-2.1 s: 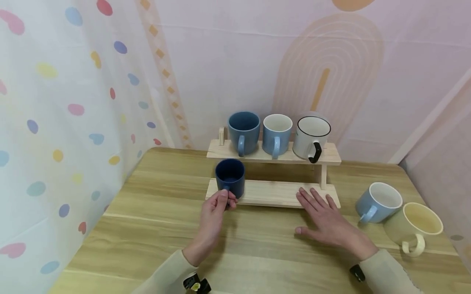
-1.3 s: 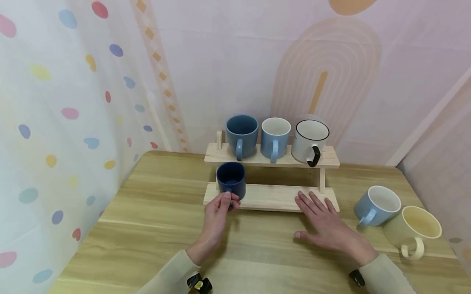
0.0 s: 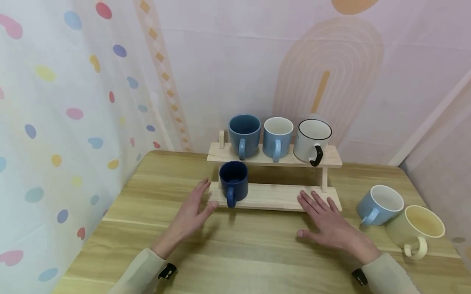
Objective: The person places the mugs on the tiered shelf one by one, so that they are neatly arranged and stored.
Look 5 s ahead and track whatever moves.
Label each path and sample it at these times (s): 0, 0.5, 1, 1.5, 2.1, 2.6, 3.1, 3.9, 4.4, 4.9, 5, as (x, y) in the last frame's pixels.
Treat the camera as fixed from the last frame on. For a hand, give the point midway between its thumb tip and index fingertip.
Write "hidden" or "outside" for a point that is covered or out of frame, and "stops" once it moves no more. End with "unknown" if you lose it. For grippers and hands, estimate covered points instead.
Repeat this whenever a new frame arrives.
left hand: (202, 190) (208, 199) (209, 201) unknown

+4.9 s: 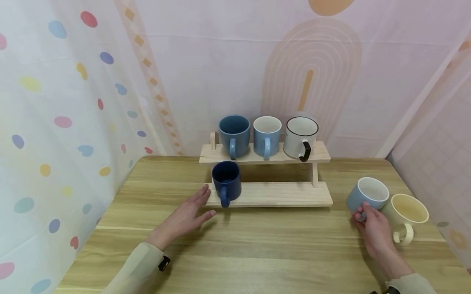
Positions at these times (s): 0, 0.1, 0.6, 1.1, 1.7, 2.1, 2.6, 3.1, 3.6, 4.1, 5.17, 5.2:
light blue mug with white interior: (368, 196) (366, 195) (360, 191) (354, 187) (334, 185) (316, 184) (294, 185) (278, 182) (265, 181) (259, 179) stops
right hand: (349, 204) (350, 205) (348, 205) (346, 207) (327, 208) (309, 206) (284, 207) (268, 200) (253, 198) (245, 195) stops

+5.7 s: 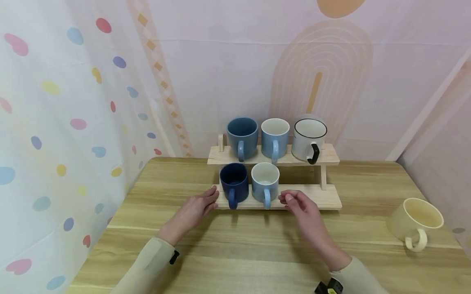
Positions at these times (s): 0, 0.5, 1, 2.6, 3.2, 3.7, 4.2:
right hand: (272, 194) (307, 192) (354, 191) unknown

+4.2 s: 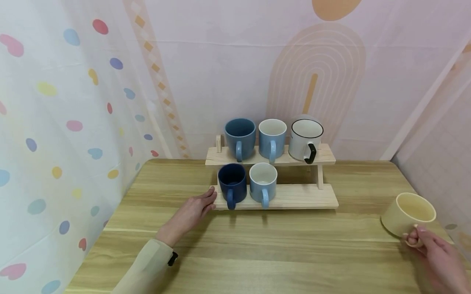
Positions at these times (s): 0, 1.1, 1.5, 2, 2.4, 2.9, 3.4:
pale yellow mug: (408, 215) (385, 199) (366, 194) (343, 191) (324, 189) (304, 187) hidden
right hand: (400, 229) (378, 222) (361, 217) (339, 213) (319, 209) (296, 203) unknown

